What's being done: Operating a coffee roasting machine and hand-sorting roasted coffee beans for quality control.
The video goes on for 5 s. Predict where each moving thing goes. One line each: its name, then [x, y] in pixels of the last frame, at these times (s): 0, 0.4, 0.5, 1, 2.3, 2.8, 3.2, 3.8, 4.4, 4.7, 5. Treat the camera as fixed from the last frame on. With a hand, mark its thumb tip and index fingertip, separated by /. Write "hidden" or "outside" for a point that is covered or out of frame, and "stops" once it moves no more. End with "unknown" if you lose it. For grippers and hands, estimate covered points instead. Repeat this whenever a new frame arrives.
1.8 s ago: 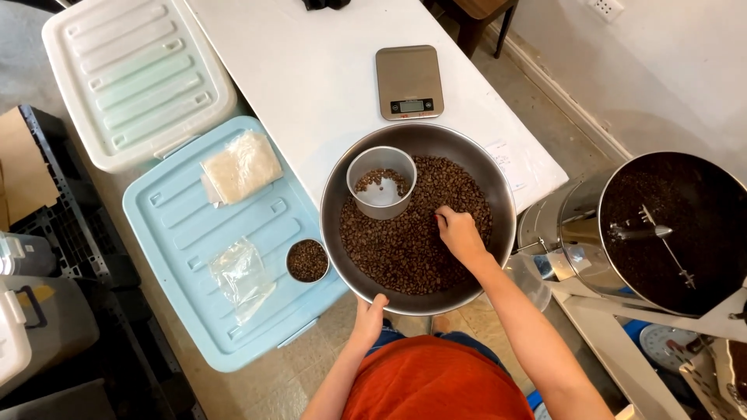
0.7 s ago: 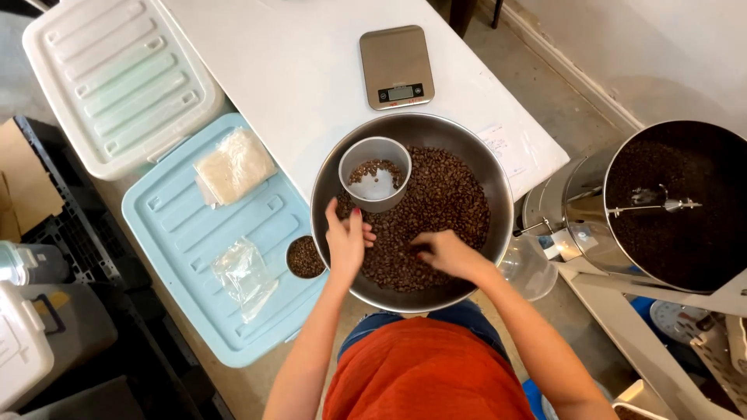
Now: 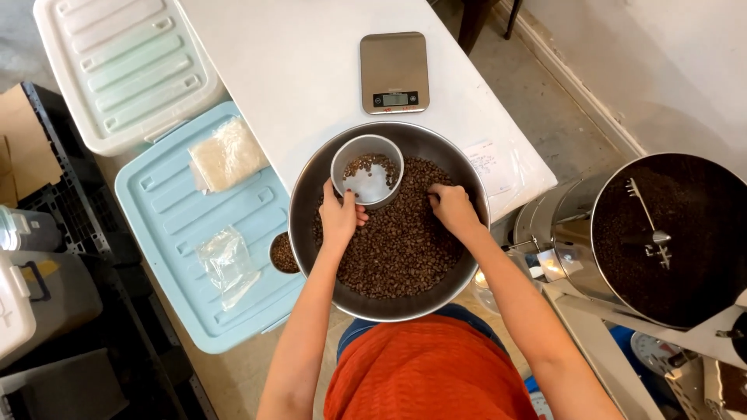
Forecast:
left hand: [347, 192]/[332, 180] [342, 220]/[329, 221] [344, 220]/[333, 225] [342, 221]/[336, 227] [348, 229]/[341, 239] [350, 230]/[345, 238] [350, 228]/[344, 237] [342, 227]/[341, 234] stops
right hand: [433, 196]/[429, 192] [431, 199]/[423, 208] [426, 211]/[419, 222] [401, 235]/[396, 233] [384, 231]/[379, 235] [380, 239]/[368, 239] [370, 243]/[363, 241] [373, 234]/[369, 232] [367, 254]/[360, 250] [383, 243]/[380, 242] [392, 257]/[384, 254]

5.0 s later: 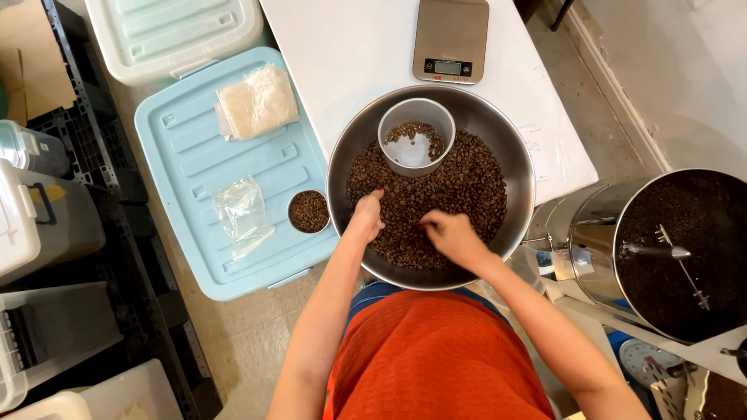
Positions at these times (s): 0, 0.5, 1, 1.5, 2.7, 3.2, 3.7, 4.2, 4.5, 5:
right hand: [428, 230]/[420, 225] [425, 250]/[418, 241] [442, 203]/[437, 199] [446, 192]/[442, 202] [426, 216]/[416, 215] [413, 217]/[409, 215] [451, 207]/[442, 214] [474, 190]/[463, 192] [477, 182]/[470, 178] [461, 186]/[458, 180]

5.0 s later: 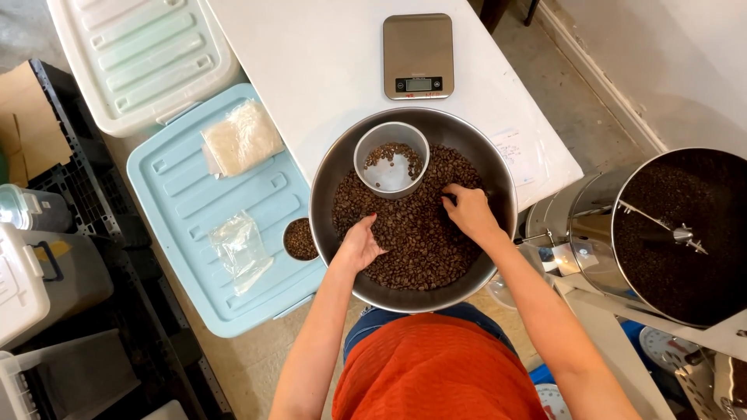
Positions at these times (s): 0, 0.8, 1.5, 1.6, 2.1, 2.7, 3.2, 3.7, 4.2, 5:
left hand: [375, 218]/[370, 222] [374, 219]/[370, 221] [376, 219]/[372, 220] [377, 218]/[374, 220] [386, 211]/[379, 222] [395, 215]/[389, 224] [399, 212]/[391, 222] [389, 216]/[382, 223] stops
right hand: [446, 198]/[443, 193] [433, 200]/[425, 193] [406, 174]/[404, 180] [394, 159]/[389, 163] [440, 191]/[444, 184] [424, 232]/[418, 228] [416, 235]/[413, 234] [446, 220]/[434, 216] [429, 235]/[421, 231] [430, 238]/[423, 233]

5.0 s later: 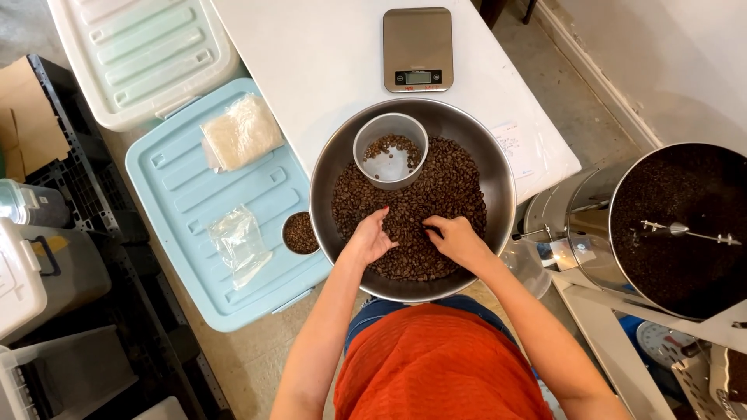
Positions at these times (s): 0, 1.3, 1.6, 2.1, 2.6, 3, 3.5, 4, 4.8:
right hand: [430, 231]/[423, 227] [415, 225]/[410, 227] [414, 234]/[405, 238] [409, 235]/[403, 236] [404, 229]/[398, 228] [433, 223]/[423, 229] [430, 175]/[424, 170] [424, 176]/[422, 174] [402, 152]/[394, 137]

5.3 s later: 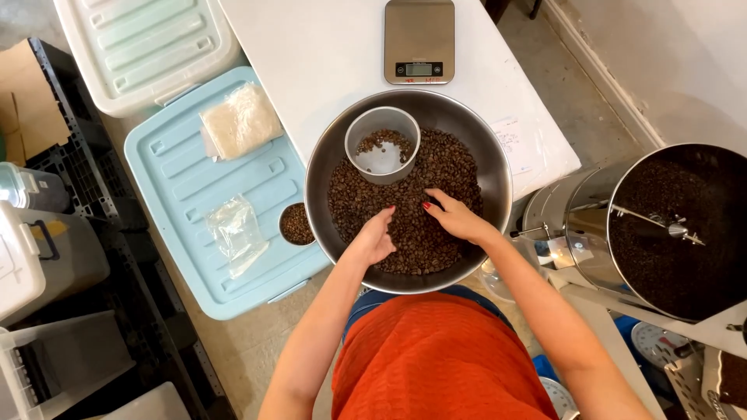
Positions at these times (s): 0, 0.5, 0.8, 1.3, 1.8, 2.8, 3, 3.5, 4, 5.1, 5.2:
right hand: [424, 200]/[425, 189] [434, 237]/[427, 231] [433, 235]/[429, 229] [428, 234]/[426, 231] [429, 229]/[427, 230] [453, 205]/[436, 197] [452, 206]/[434, 196] [449, 216]/[440, 213] [431, 225]/[428, 227] [421, 226]/[417, 228] [430, 227]/[423, 231]

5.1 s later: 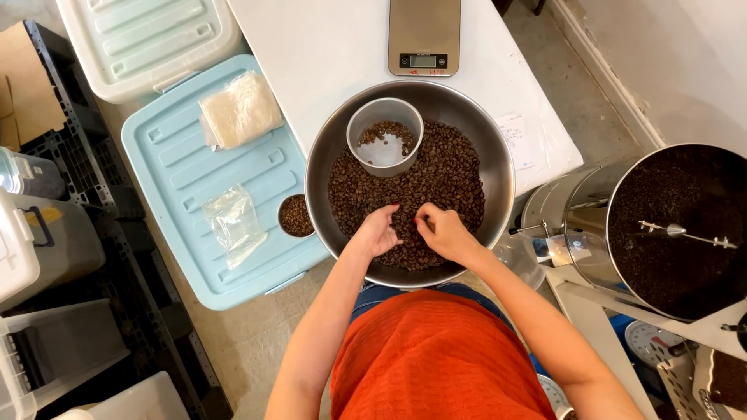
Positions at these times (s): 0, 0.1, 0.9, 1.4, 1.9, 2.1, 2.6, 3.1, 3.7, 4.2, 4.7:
left hand: [396, 207]/[388, 217] [396, 207]/[387, 216] [402, 205]/[392, 215] [397, 209]/[391, 217] [402, 201]/[391, 213] [405, 200]/[396, 212] [399, 205]/[392, 215] [399, 205]/[391, 215] [360, 204]/[362, 197] [345, 186]/[343, 187] [360, 193]/[356, 197]
right hand: [420, 220]/[416, 223] [429, 221]/[422, 226] [413, 245]/[410, 247] [430, 225]/[421, 234] [425, 237]/[416, 236] [420, 239]/[413, 237] [419, 227]/[415, 229] [427, 218]/[427, 220] [437, 200]/[427, 198] [425, 207]/[421, 205] [397, 212]/[388, 208]

